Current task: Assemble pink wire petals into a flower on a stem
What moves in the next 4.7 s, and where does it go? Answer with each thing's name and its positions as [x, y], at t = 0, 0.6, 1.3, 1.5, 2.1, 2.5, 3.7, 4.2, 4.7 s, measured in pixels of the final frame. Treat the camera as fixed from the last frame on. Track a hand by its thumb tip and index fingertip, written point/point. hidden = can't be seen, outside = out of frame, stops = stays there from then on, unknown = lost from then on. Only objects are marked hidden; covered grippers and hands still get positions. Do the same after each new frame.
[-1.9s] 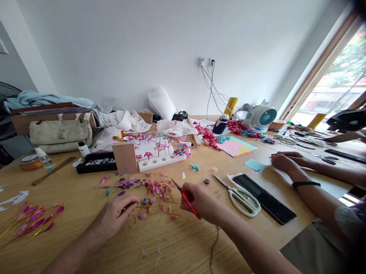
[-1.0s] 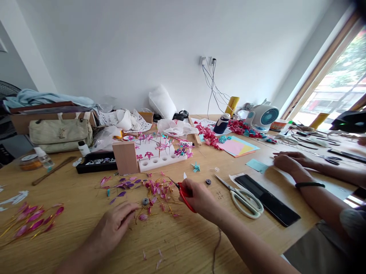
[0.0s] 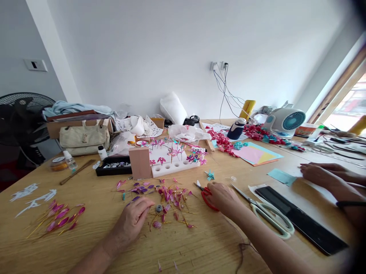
left hand: [147, 207]/[156, 207] [149, 209]/[159, 209] [165, 215]/[168, 207] [163, 212]/[165, 202] [162, 211]/[167, 210] [161, 215]/[165, 223] [163, 219]/[169, 219] [162, 219]/[170, 217] [158, 212]/[161, 213]
right hand: [208, 191]/[209, 194] [176, 213]/[180, 218] [165, 201]/[173, 210] [157, 202]/[166, 209] [164, 195]/[169, 204] [163, 202]/[165, 207] [165, 202]/[171, 211] [167, 202]/[169, 210] [168, 198]/[166, 203]

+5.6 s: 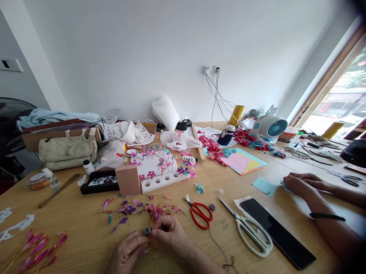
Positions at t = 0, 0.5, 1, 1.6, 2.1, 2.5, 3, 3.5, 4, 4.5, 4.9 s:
pale pink wire petal: [151, 235] [150, 237] [160, 217] [169, 212] [167, 209] [154, 202] [147, 202] [141, 203] [140, 205] [138, 202] [136, 200]
right hand: [151, 233]/[155, 237] [152, 238]/[151, 238] [162, 218]/[164, 223] [171, 210]/[172, 211] [168, 209]/[170, 210] [155, 198]/[158, 202] [144, 204]/[145, 200] [147, 204]/[142, 207] [144, 205]/[142, 211] [143, 198]/[140, 204] [138, 195]/[137, 200]

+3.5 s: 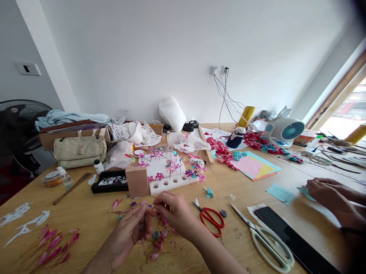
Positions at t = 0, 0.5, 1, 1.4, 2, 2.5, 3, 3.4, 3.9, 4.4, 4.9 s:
pale pink wire petal: [152, 206] [151, 209] [149, 205] [148, 203] [137, 195] [137, 192] [135, 191] [132, 188] [130, 189] [133, 191] [143, 198]
bright pink wire petal: hidden hidden hidden hidden hidden hidden hidden hidden hidden [158, 232] [165, 209]
left hand: [148, 206]/[154, 215] [154, 210]/[151, 220] [146, 203]/[151, 213] [148, 203]/[146, 214] [137, 199]/[137, 200] [137, 196]/[138, 195] [140, 198]/[141, 198] [136, 195]/[137, 195] [135, 197]/[136, 195] [137, 199]/[138, 198] [146, 204]/[148, 204]
right hand: [157, 207]/[153, 211] [154, 208]/[152, 214] [154, 202]/[152, 207] [150, 199]/[149, 204] [154, 208]/[151, 209] [161, 247]/[159, 253] [158, 225]/[163, 227] [165, 237]/[169, 236] [163, 245]/[159, 248] [157, 237]/[159, 237] [168, 206]/[168, 211]

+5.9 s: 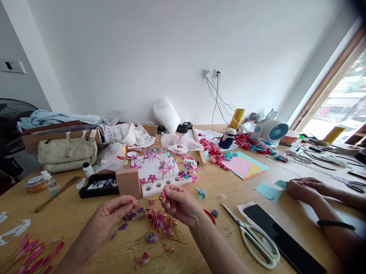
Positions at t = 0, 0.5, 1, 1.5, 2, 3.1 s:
bright pink wire petal: [164, 195] [146, 202] [144, 202] [142, 207] stops
left hand: [136, 204]/[138, 204] [140, 206]/[142, 209] [137, 207]/[137, 210] [144, 209]/[145, 214] [144, 210]/[148, 210] [143, 211]/[140, 222]
right hand: [166, 190]/[168, 196] [147, 196]/[149, 205] [148, 207]/[147, 196] [149, 208]/[144, 213] [150, 207]/[146, 212] [150, 213]/[143, 217]

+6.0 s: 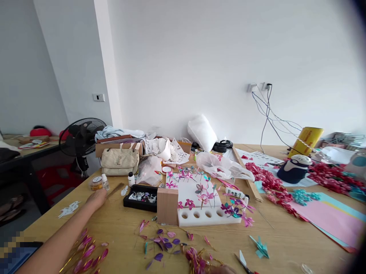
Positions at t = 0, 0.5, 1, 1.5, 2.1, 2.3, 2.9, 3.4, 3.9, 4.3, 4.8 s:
bundle of brown stem wires: [113, 191] [109, 188] [141, 183] [164, 197] [160, 204] [154, 198] [161, 204] [164, 205] [169, 212] [171, 212] [173, 215]
left hand: [111, 195]/[112, 190] [111, 188]/[112, 185] [144, 191]/[142, 191] [176, 211]/[175, 210] [176, 212]/[170, 211] [170, 208]/[164, 206] [175, 211]/[169, 218] [176, 211]/[170, 220] [178, 214]/[171, 228] [179, 216]/[176, 226] [181, 217]/[180, 224]

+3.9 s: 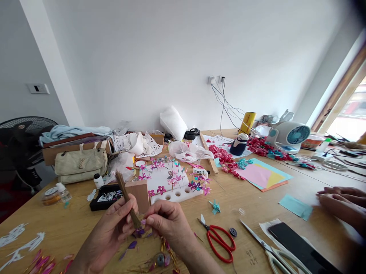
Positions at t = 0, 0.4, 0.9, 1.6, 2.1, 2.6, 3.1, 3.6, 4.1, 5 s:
bundle of brown stem wires: [128, 201] [130, 201] [132, 202] [126, 198] [123, 197] [126, 199] [128, 203] [129, 202] [132, 204] [82, 183]
single thin brown stem wire: hidden hidden hidden hidden hidden hidden hidden hidden [146, 218] [180, 193]
left hand: [136, 200]/[131, 215] [139, 202]/[136, 211] [142, 202]/[140, 209] [139, 200]/[138, 205] [137, 201]/[136, 208] [138, 202]/[138, 208] [139, 205]/[139, 210] [140, 206]/[139, 210] [142, 206]/[141, 212] [95, 185]/[94, 189]
right hand: [144, 220]/[146, 222] [148, 216]/[149, 217] [150, 212]/[151, 213] [151, 211]/[152, 212] [144, 219]/[146, 220] [148, 214]/[148, 219] [148, 218]/[148, 222] [152, 214]/[152, 217] [149, 215]/[151, 224] [194, 196]/[197, 205]

